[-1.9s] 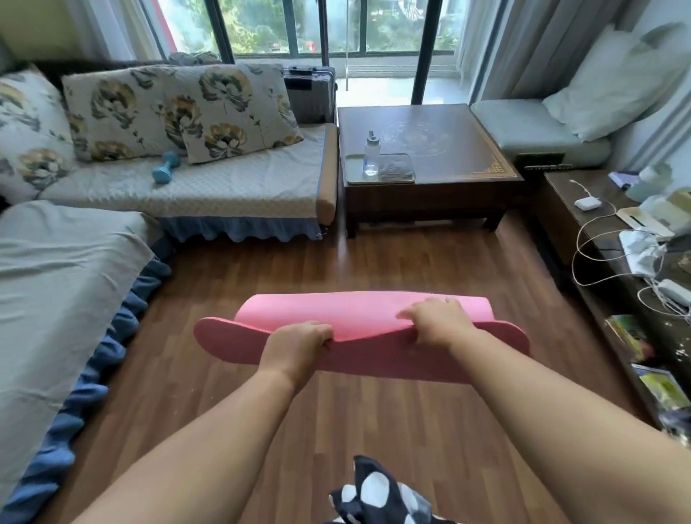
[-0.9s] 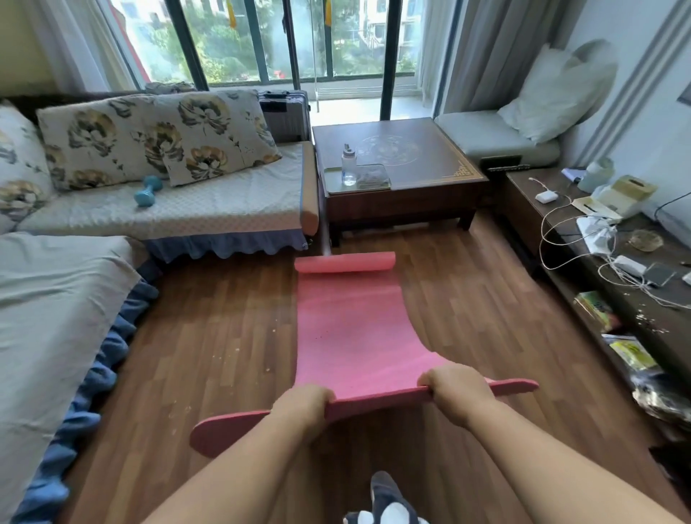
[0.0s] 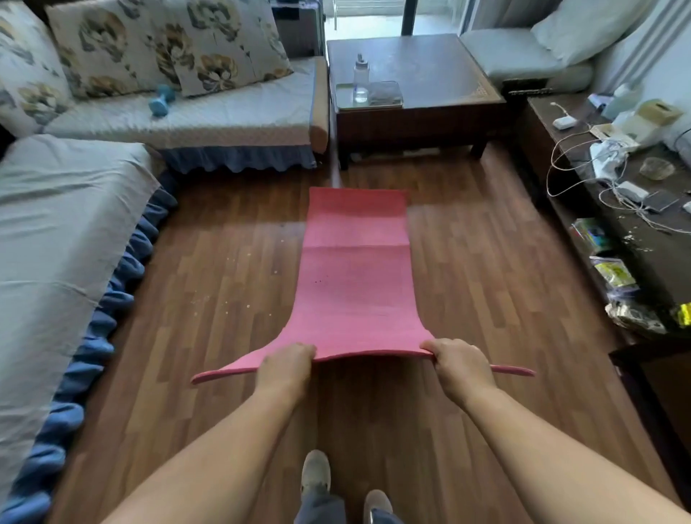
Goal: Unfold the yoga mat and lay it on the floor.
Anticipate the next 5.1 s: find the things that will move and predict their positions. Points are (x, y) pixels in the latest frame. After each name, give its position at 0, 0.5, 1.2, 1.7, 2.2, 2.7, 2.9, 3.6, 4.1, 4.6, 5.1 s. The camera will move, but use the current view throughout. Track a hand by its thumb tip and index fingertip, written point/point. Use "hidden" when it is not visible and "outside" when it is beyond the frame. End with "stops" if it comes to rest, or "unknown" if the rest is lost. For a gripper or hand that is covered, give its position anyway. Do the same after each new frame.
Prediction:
pink yoga mat: (356, 292) (356, 343) (352, 349) stops
left hand: (301, 358)/(309, 360) (308, 469)/(316, 474) outside outside outside outside outside (26, 308)/(64, 321) (111, 189)/(135, 207) (177, 144)/(189, 163) (228, 91)/(235, 109)
right hand: (440, 355)/(423, 349) (449, 458)/(436, 447) outside outside outside outside (82, 500)/(94, 521) (173, 281)/(179, 302) (209, 202)/(210, 226) (247, 164)/(256, 191) (295, 106)/(294, 128)

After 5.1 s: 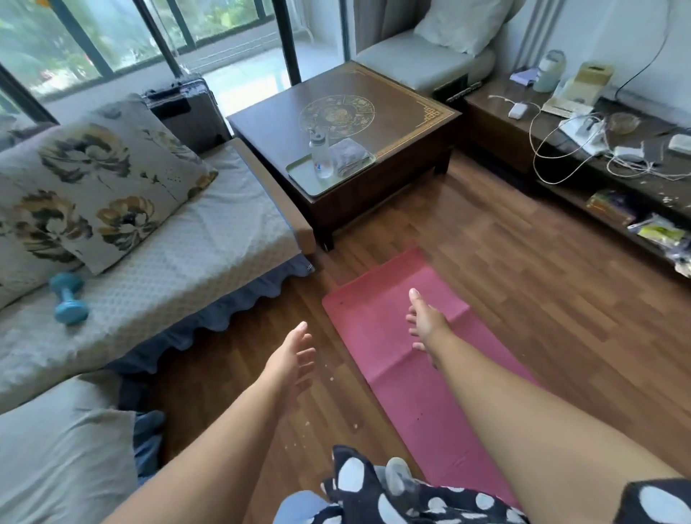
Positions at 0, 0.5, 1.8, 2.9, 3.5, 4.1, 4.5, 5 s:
left hand: (307, 325)/(317, 338) (342, 242)/(346, 259) (388, 286)/(391, 273) (362, 293)/(372, 290) (350, 300)/(366, 283) (357, 304)/(367, 281) (360, 310)/(378, 290) (364, 308)/(379, 291)
right hand: (414, 290)/(407, 311) (420, 255)/(407, 274) (415, 291)/(425, 304) (395, 360)/(422, 341) (417, 361)/(433, 331) (418, 358)/(435, 329) (422, 351)/(432, 325) (399, 344)/(418, 323)

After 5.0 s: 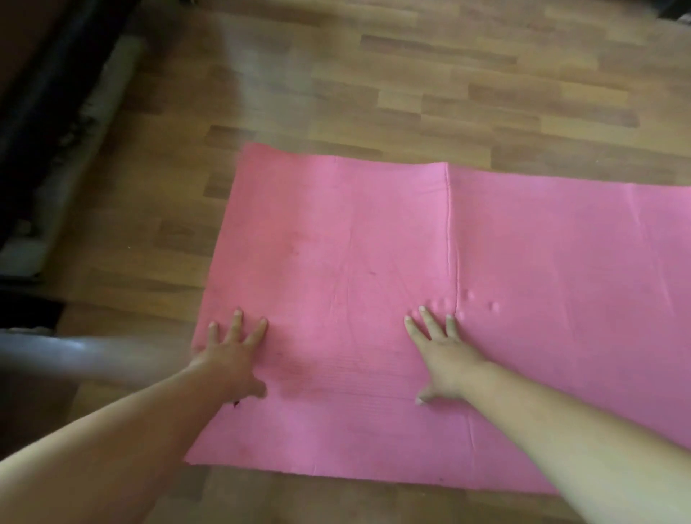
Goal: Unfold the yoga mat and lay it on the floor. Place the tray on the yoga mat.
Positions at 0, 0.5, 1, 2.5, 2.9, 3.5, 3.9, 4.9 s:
left hand: (269, 394)/(268, 317) (268, 417)/(296, 346) (339, 438)/(343, 337) unknown
right hand: (421, 407)/(408, 318) (410, 442)/(373, 359) (385, 403)/(411, 313) unknown

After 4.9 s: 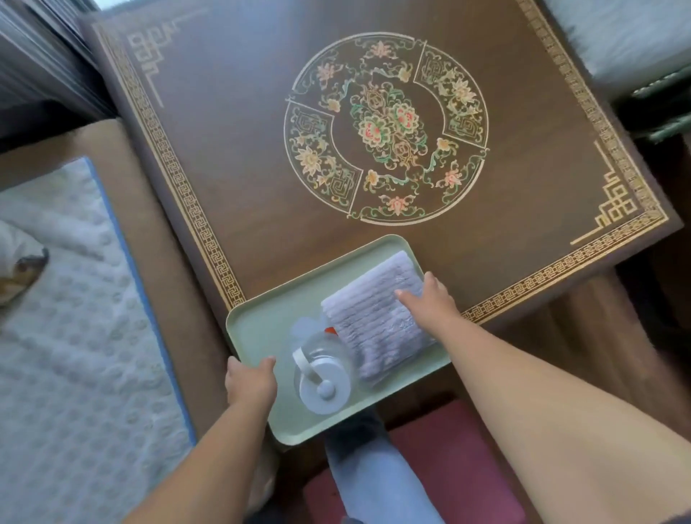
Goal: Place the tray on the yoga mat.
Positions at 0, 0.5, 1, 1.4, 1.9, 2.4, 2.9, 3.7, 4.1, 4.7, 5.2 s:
green tray with bottle and towel: (341, 337) (340, 338) (333, 345) (317, 389) outside outside outside outside outside outside outside
left hand: (267, 357)/(235, 361) (281, 368)/(260, 371) (266, 371)/(237, 366) (212, 411)/(186, 379) outside outside outside outside outside outside outside
right hand: (399, 288)/(431, 270) (398, 306)/(433, 279) (398, 321)/(435, 289) (406, 379)/(466, 353) outside outside outside outside unknown

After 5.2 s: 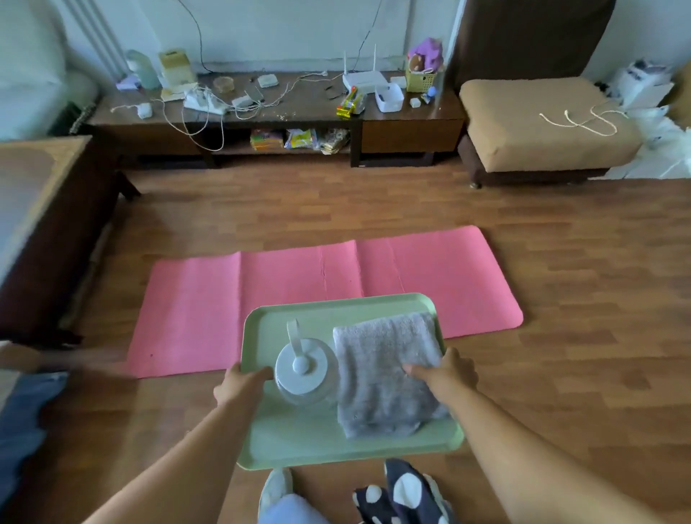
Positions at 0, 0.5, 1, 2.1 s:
green tray with bottle and towel: (348, 380) (384, 433) (355, 439) (346, 432)
left hand: (270, 369)/(261, 369) (312, 444)/(296, 443) (294, 437)/(280, 432) (316, 429)/(307, 428)
right hand: (403, 364)/(446, 358) (434, 407)/(469, 396) (401, 426)/(437, 422) (374, 425)/(397, 424)

